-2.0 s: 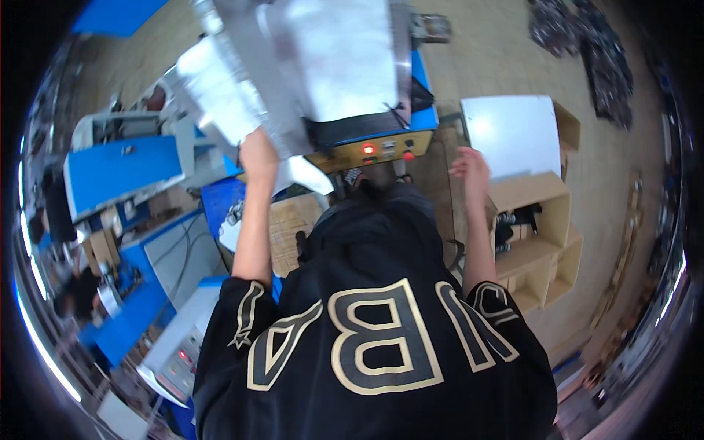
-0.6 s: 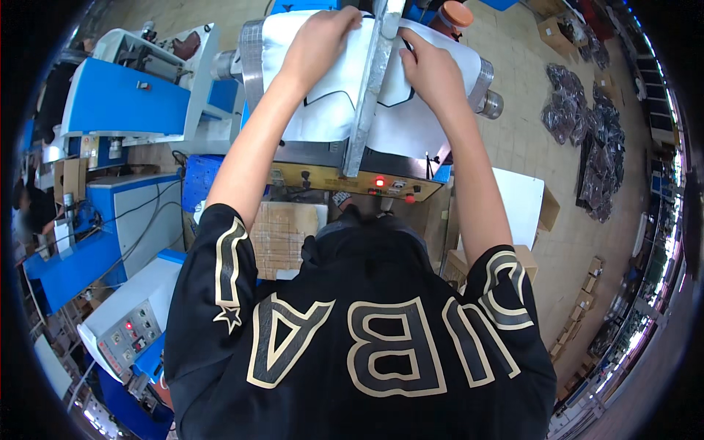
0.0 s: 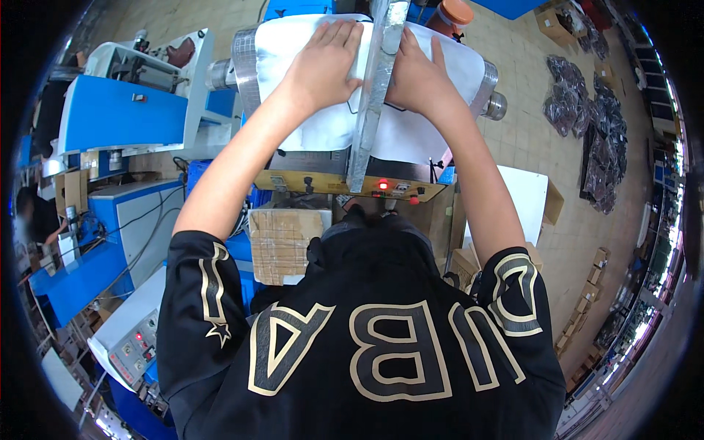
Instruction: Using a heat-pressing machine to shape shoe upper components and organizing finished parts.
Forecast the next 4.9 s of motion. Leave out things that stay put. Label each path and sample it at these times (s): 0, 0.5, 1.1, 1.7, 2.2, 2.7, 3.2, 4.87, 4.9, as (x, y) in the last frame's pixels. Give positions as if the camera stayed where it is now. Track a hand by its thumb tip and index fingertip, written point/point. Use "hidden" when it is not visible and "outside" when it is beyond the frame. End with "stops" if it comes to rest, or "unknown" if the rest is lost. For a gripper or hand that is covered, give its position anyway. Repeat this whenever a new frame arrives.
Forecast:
black shoe upper with white lining: (357, 68) (359, 47) (358, 48) (361, 46) (359, 44) (359, 41) (363, 44) (361, 52) (361, 52)
left hand: (356, 74)/(358, 29) (355, 78)/(356, 33) (346, 79)/(361, 37) (351, 79)/(366, 40) (350, 79)/(365, 40) (351, 77)/(366, 41) (351, 80)/(357, 39) (354, 31)/(349, 34) (353, 31)/(348, 33)
right hand: (377, 90)/(387, 31) (377, 85)/(387, 24) (381, 83)/(377, 36) (389, 77)/(380, 35) (389, 79)/(380, 32) unknown

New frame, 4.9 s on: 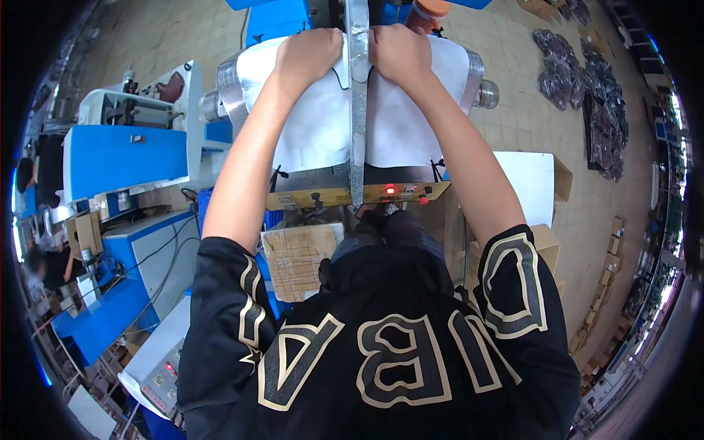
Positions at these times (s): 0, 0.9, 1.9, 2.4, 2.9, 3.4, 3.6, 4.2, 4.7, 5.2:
black shoe upper with white lining: (343, 64) (344, 49) hidden hidden hidden hidden hidden hidden hidden hidden
black shoe upper with white lining: hidden hidden (457, 155) (434, 143) (432, 142) (466, 184) (489, 202) (460, 251) (446, 257) (433, 247)
left hand: (331, 44)/(327, 47) (338, 37)/(328, 53) (306, 142)/(290, 113) (299, 136)/(275, 107) (292, 131)/(266, 105) (288, 131)/(265, 104) (316, 176)/(320, 170) (440, 245)/(432, 249) (430, 266)/(425, 233) (414, 235)/(420, 222)
right hand: (372, 39)/(377, 46) (380, 37)/(380, 45) (423, 196)/(417, 195) (450, 156)/(450, 160) (447, 155)/(452, 152) (486, 197)/(495, 188) (510, 233)/(523, 222) (512, 235)/(524, 223) (496, 246)/(503, 227) (484, 224)/(474, 204)

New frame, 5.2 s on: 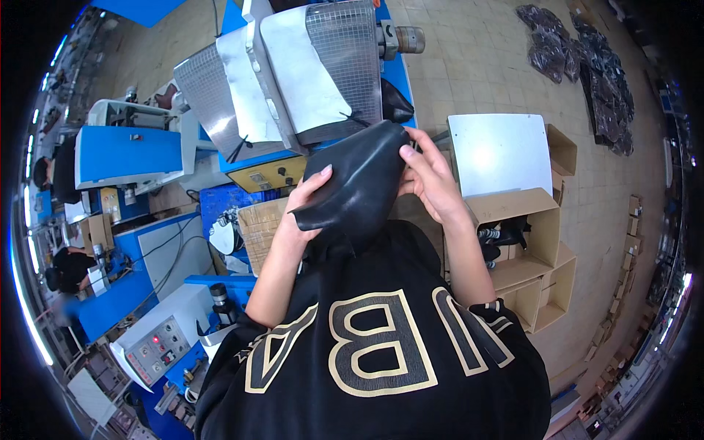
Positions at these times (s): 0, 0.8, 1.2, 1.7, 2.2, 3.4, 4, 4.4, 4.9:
black shoe upper with white lining: (357, 185) (370, 198) (375, 194) (339, 184) (344, 186) (344, 204) (350, 206) (350, 205) (353, 210)
left hand: (329, 170)/(345, 162) (336, 186)/(327, 165) (371, 216)/(368, 190) (357, 207)/(356, 182) (311, 168)/(329, 166) (332, 171)/(328, 177) (335, 170)/(328, 190) stops
right hand: (406, 149)/(398, 134) (389, 167)/(392, 141) (385, 164)/(385, 143) (349, 198)/(374, 137) (368, 166)/(372, 159) (356, 169)/(372, 183) (362, 173)/(372, 182) (364, 172)/(378, 185) (367, 175)/(378, 187)

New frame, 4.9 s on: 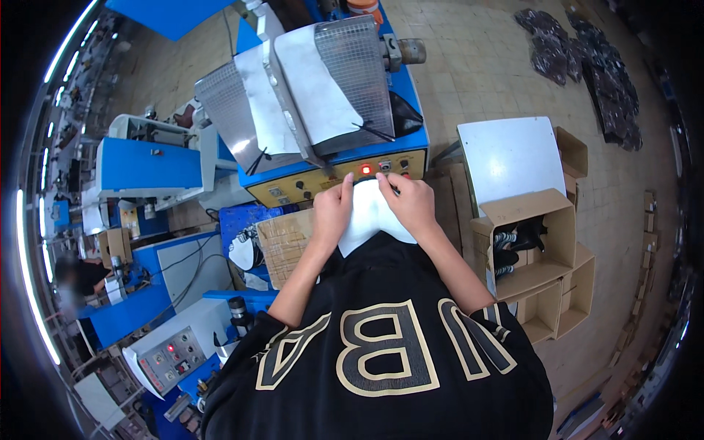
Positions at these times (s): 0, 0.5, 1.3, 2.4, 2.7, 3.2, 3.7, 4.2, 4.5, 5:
black shoe upper with white lining: hidden hidden hidden (433, 105) (515, 205) (511, 257) hidden hidden hidden hidden
black shoe upper with white lining: (368, 214) (369, 205) (295, 201) (313, 163) (307, 164) (291, 158) (318, 126) (284, 68) (282, 74) (290, 62)
left hand: (350, 178)/(346, 198) (348, 173)/(348, 192) (274, 177)/(271, 192) (286, 162)/(289, 157) (269, 161)/(275, 152) (259, 146)/(261, 136) (277, 132)/(279, 124) (264, 58)/(264, 47) (280, 86)/(270, 58) (292, 84)/(279, 53)
right hand: (380, 180)/(392, 192) (380, 174)/(392, 189) (315, 61)/(324, 58) (436, 120)/(455, 112) (515, 221)/(521, 218) (530, 254)/(529, 240) (394, 170)/(395, 162) (300, 79)/(291, 49) (308, 91)/(290, 43) (313, 80)/(298, 37)

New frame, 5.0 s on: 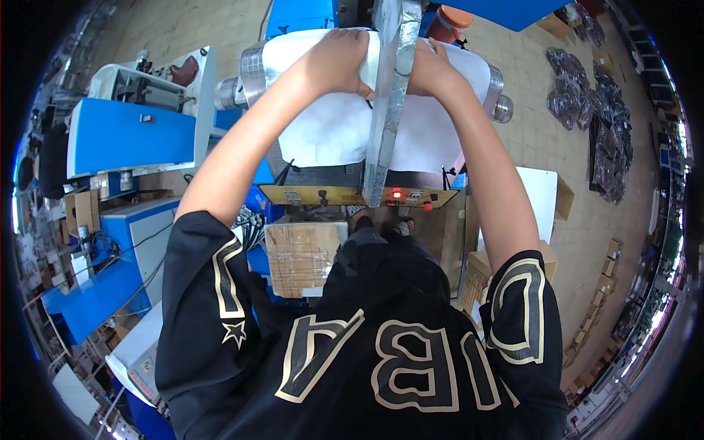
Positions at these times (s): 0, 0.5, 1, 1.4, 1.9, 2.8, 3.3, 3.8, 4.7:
black shoe upper with white lining: (371, 64) (364, 58) (364, 58) (364, 56) (365, 54) (362, 61) (364, 60) (367, 59) (367, 43)
right hand: (392, 98)/(390, 35) (393, 96)/(384, 42) (396, 94)/(382, 48) (396, 91)/(384, 46) (393, 91)/(385, 45) (389, 45)/(387, 35) (399, 41)/(398, 48) (407, 41)/(403, 46) (411, 56)/(427, 20)

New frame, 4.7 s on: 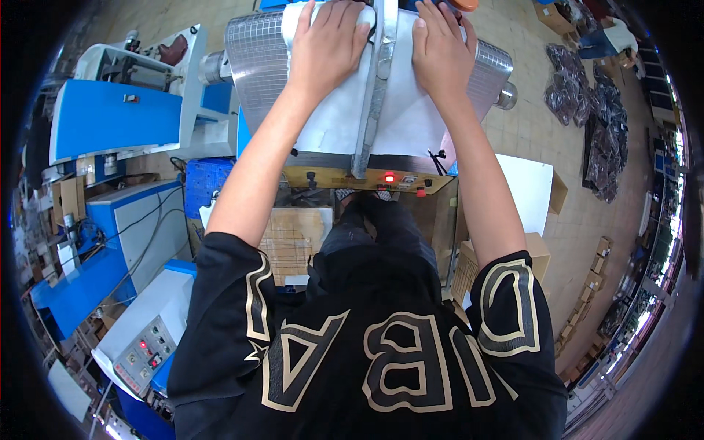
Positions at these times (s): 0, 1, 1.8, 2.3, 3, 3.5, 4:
black shoe upper with white lining: hidden (430, 138) (455, 153) (470, 206) (440, 206) (424, 205) (343, 353)
left hand: (377, 22)/(370, 16) (300, 200)/(286, 194) (320, 202)/(314, 203) (469, 222)/(479, 191) (452, 236)/(455, 177) (427, 233)/(422, 175) (390, 410)/(460, 386)
right hand: (411, 35)/outside (443, 147)/(447, 158) (463, 161)/(464, 164) (481, 206)/(486, 203) (454, 195)/(459, 194) (523, 202)/(487, 197) (311, 308)/(296, 294)

